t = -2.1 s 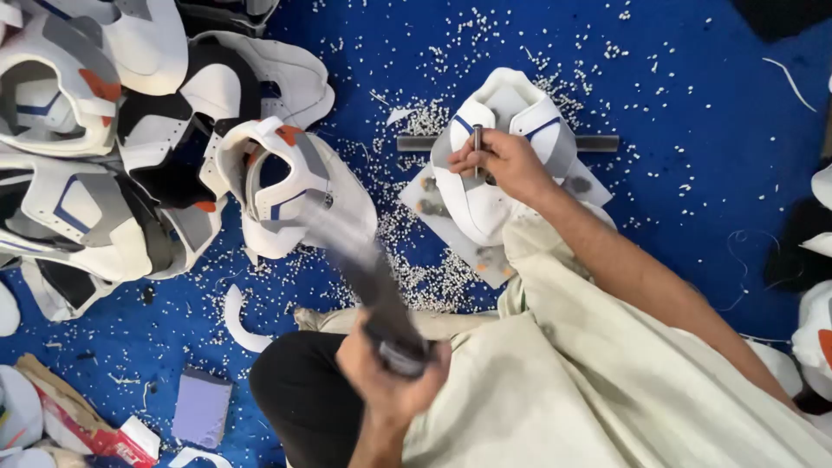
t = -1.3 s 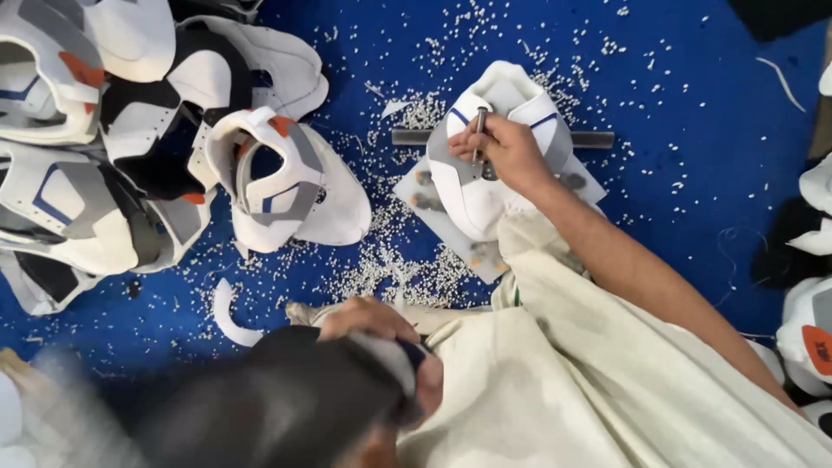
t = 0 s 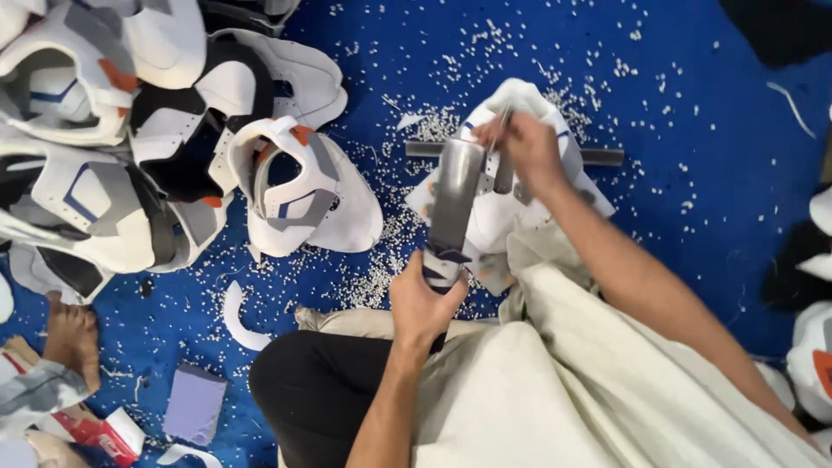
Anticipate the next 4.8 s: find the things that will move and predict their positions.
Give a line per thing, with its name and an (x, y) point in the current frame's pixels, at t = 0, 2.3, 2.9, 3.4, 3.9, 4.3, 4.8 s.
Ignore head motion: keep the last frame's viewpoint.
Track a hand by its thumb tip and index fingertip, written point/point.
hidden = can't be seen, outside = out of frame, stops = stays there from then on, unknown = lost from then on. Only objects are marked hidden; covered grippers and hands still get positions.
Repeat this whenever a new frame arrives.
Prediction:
flat metal striking bar with wrapped handle: (451, 214) hidden hidden hidden (416, 278) (416, 282) (409, 297)
metal hole punch: (498, 134) hidden hidden hidden hidden (517, 154) (499, 171)
white and grey shoe upper with blue stripes: hidden (768, 96) (497, 192) (508, 151) (503, 158) stops
left hand: (463, 272)/(439, 265) (418, 163)/(392, 142) (458, 199)/(463, 167) (466, 223)/(482, 198) (478, 252)/(495, 224) (427, 336)/(396, 278) (429, 356)/(389, 303)
right hand: (497, 133)/(491, 135) (796, 144)/(796, 101) (527, 203)/(530, 159) (550, 198)/(522, 158) (544, 206)/(519, 179) (507, 167)/(504, 166) (497, 176)/(491, 179)

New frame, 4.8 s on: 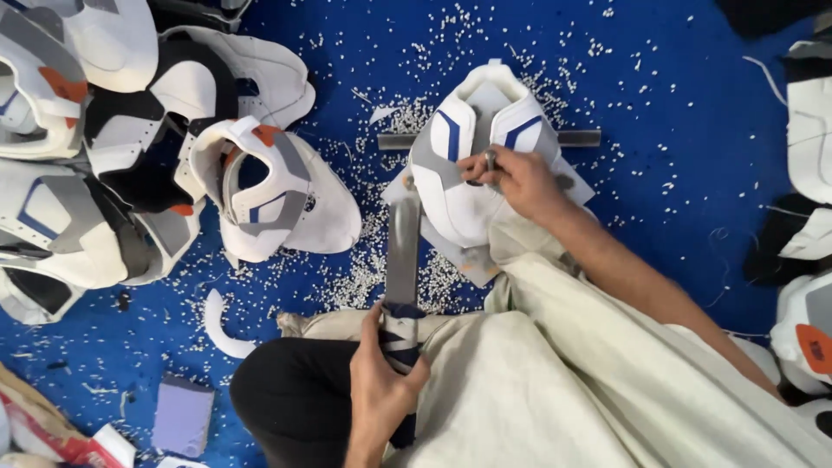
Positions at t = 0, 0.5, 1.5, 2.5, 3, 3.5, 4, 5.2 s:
flat metal striking bar with wrapped handle: (402, 292) (462, 231) (421, 255) (431, 218) (436, 212) (473, 192) (389, 250) (369, 343)
metal hole punch: (490, 162) (495, 150) (504, 124) (514, 105) (534, 96) (497, 119) (463, 141) (463, 159)
left hand: (422, 352)/(381, 300) (463, 291)/(439, 271) (467, 293)/(428, 274) (467, 285)/(430, 252) (464, 270)/(438, 256) (472, 261)/(442, 244) (431, 307)/(401, 295) (437, 301)/(409, 285)
right hand: (488, 168)/(482, 171) (497, 177)/(480, 162) (497, 129)/(491, 130) (510, 99)/(502, 100) (529, 86)/(518, 92) (506, 121)/(498, 115) (457, 151)/(452, 152) (463, 162)/(453, 158)

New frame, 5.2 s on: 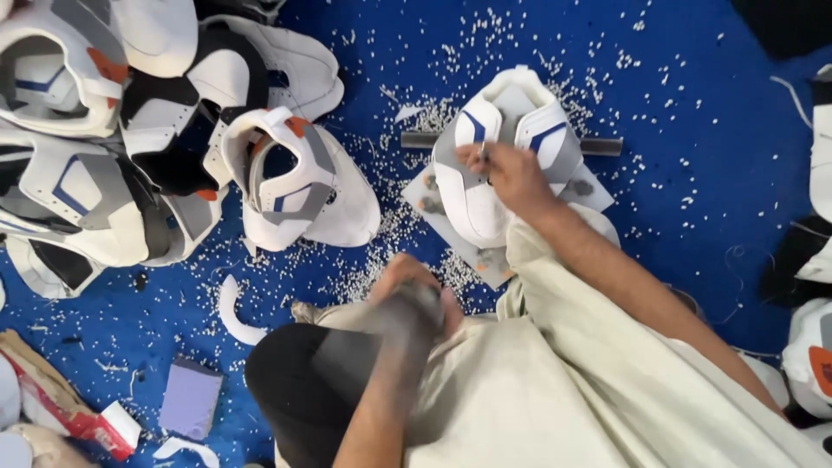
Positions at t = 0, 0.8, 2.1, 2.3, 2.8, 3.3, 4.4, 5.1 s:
flat metal striking bar with wrapped handle: (383, 335) (436, 216) (352, 401) (448, 194) (425, 266) stops
metal hole punch: (484, 159) (497, 113) (491, 104) (488, 122) (598, 99) (636, 128) (586, 154) hidden
white and grey shoe upper with blue stripes: (504, 153) (504, 153) (504, 153) (504, 153) (504, 153) outside hidden hidden
white and grey shoe upper with blue stripes: hidden hidden hidden hidden hidden hidden (518, 170) (519, 143)
left hand: (454, 298)/(427, 280) (457, 282)/(423, 274) (448, 298)/(407, 277) (446, 263)/(414, 231) (412, 265)/(381, 232) (391, 75)/(359, 52) (454, 179)/(446, 146) (473, 222)/(492, 189)
right hand: (483, 162)/(473, 157) (491, 114)/(484, 114) (483, 113)/(475, 108) (490, 121)/(479, 100) (580, 104)/(579, 88) (620, 124)/(618, 109) (548, 170)/(572, 120) (568, 180)/(539, 148)

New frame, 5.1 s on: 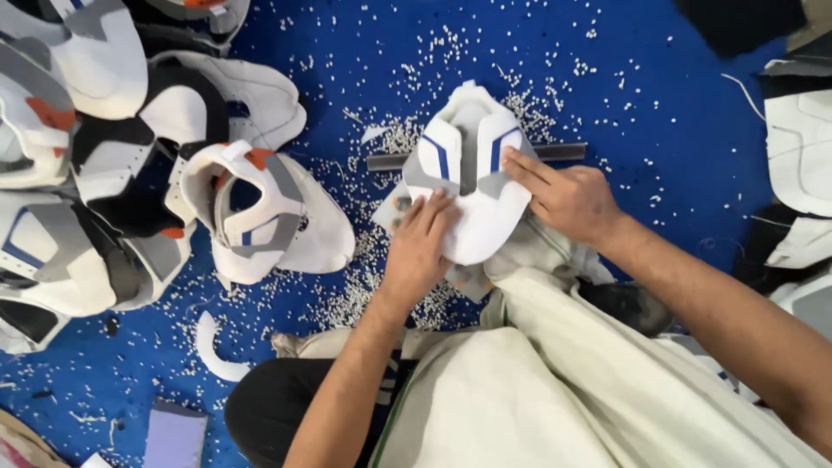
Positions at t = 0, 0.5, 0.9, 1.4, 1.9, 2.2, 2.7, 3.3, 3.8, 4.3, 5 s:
flat metal striking bar with wrapped handle: (389, 307) (389, 307) (389, 307) (399, 313) (393, 336) outside (415, 280) (419, 257) (408, 248) (423, 255) (354, 292)
metal hole punch: hidden hidden (541, 165) (513, 160) (474, 170) (477, 192) (485, 153) (488, 135) (489, 127) (491, 124) (495, 117)
white and grey shoe upper with blue stripes: (469, 173) (449, 182) (462, 180) stops
left hand: (444, 245)/(458, 211) (445, 266)/(453, 228) (431, 309)/(420, 270) (412, 358)/(371, 310) (413, 384)/(374, 338) (430, 392)/(373, 338) (447, 331)/(417, 314) (453, 314)/(418, 293) (450, 302)/(416, 287) (456, 312)/(420, 298) (435, 327)/(380, 301)
right hand: (533, 193)/(501, 165) (504, 244)/(473, 216) (531, 170)/(518, 162) (501, 163)/(497, 161) (472, 178)/(466, 180) (477, 196)/(456, 186) (480, 158)/(473, 162) (479, 145)/(475, 147) (482, 133)/(477, 136) (485, 123)/(480, 124) (486, 113)/(483, 119)

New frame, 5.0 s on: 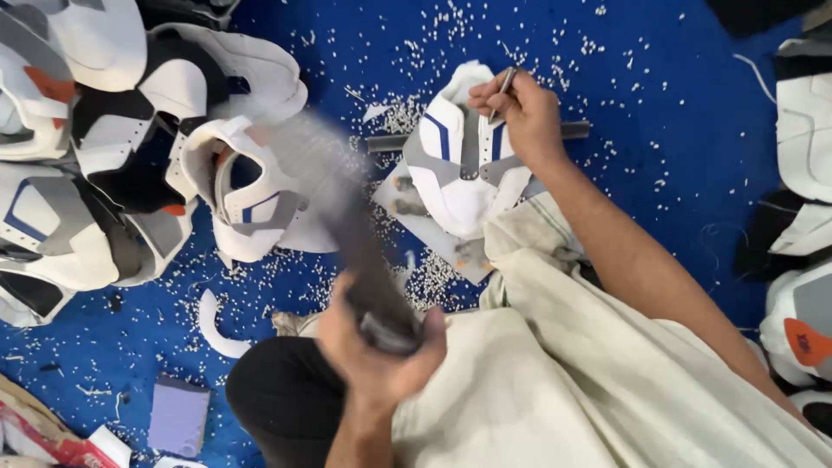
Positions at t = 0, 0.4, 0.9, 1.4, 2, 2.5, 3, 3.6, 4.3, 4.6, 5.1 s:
flat metal striking bar with wrapped handle: (351, 241) (439, 207) (284, 392) (400, 231) (421, 222) (425, 217) (419, 218) (396, 213) (389, 297) (414, 281) (414, 281)
metal hole punch: (501, 95) (533, 76) (450, 139) (468, 109) (456, 145) (461, 132) (467, 113) (458, 87) (532, 69) (547, 125) (580, 173)
white and grey shoe upper with blue stripes: (469, 149) (469, 149) (469, 149) (469, 149) (469, 149) (469, 149) (469, 149) (469, 149) (469, 149) (443, 178) hidden
left hand: (437, 301)/(383, 274) (456, 273)/(429, 253) (414, 362)/(360, 348) (433, 298)/(402, 288) (436, 286)/(410, 272) (438, 279)/(411, 267) (438, 277)/(413, 266) (431, 279)/(398, 271) (402, 342)/(365, 333) (428, 193)/(395, 188) (399, 167)/(357, 140)
right hand: (492, 91)/(489, 97) (529, 66)/(516, 74) (444, 146)/(438, 148) (456, 118)/(451, 122) (451, 152)/(444, 144) (451, 136)/(442, 134) (458, 120)/(452, 120) (452, 89)/(447, 95) (531, 79)/(522, 67) (533, 135)/(532, 122) (564, 173)/(570, 152)

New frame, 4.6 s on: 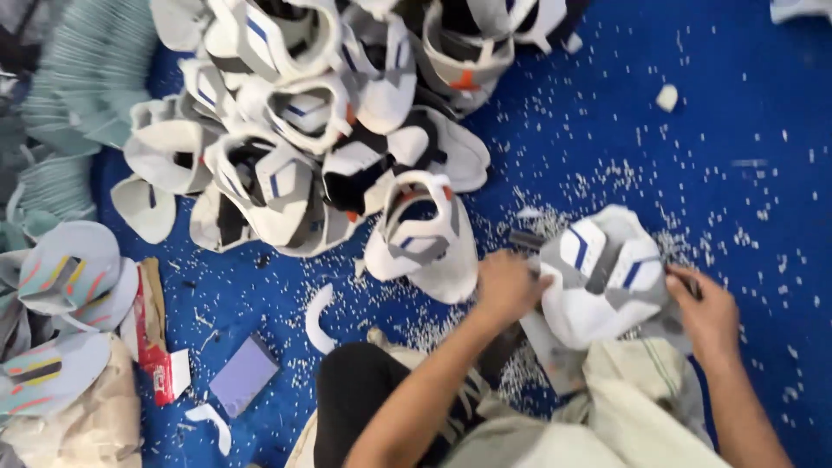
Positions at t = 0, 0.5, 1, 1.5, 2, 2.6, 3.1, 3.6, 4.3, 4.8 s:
flat metal striking bar with wrapped handle: (494, 358) (494, 358) (494, 358) (494, 358) (494, 358) (494, 358) (494, 358) (494, 358) (493, 354) (580, 324)
metal hole punch: (688, 283) (705, 342) (741, 329) (794, 341) hidden hidden hidden hidden (639, 283) (641, 275)
black and white shoe upper: hidden hidden hidden outside (710, 235) (691, 220) (638, 287) (633, 270) stops
square white cutting board: (598, 319) (602, 301) (633, 306) (623, 296) (625, 305) stops
left hand: (557, 285)/(527, 268) (545, 253)/(523, 218) (574, 280)/(551, 232) (565, 278)/(553, 253) (604, 295)/(588, 237) (635, 220)/(666, 198) (568, 329)/(599, 320) (566, 357)/(585, 334) (503, 413)/(481, 348) (561, 384)/(544, 348)
right hand: (670, 285)/(674, 274) (687, 334)/(700, 318) (702, 327)/(727, 308) (780, 326)/(801, 324) (672, 329)/(684, 316) (709, 247)/(723, 212) (640, 371)/(628, 327) (645, 338)/(633, 316) (626, 283)/(625, 284) (629, 292)/(621, 273)

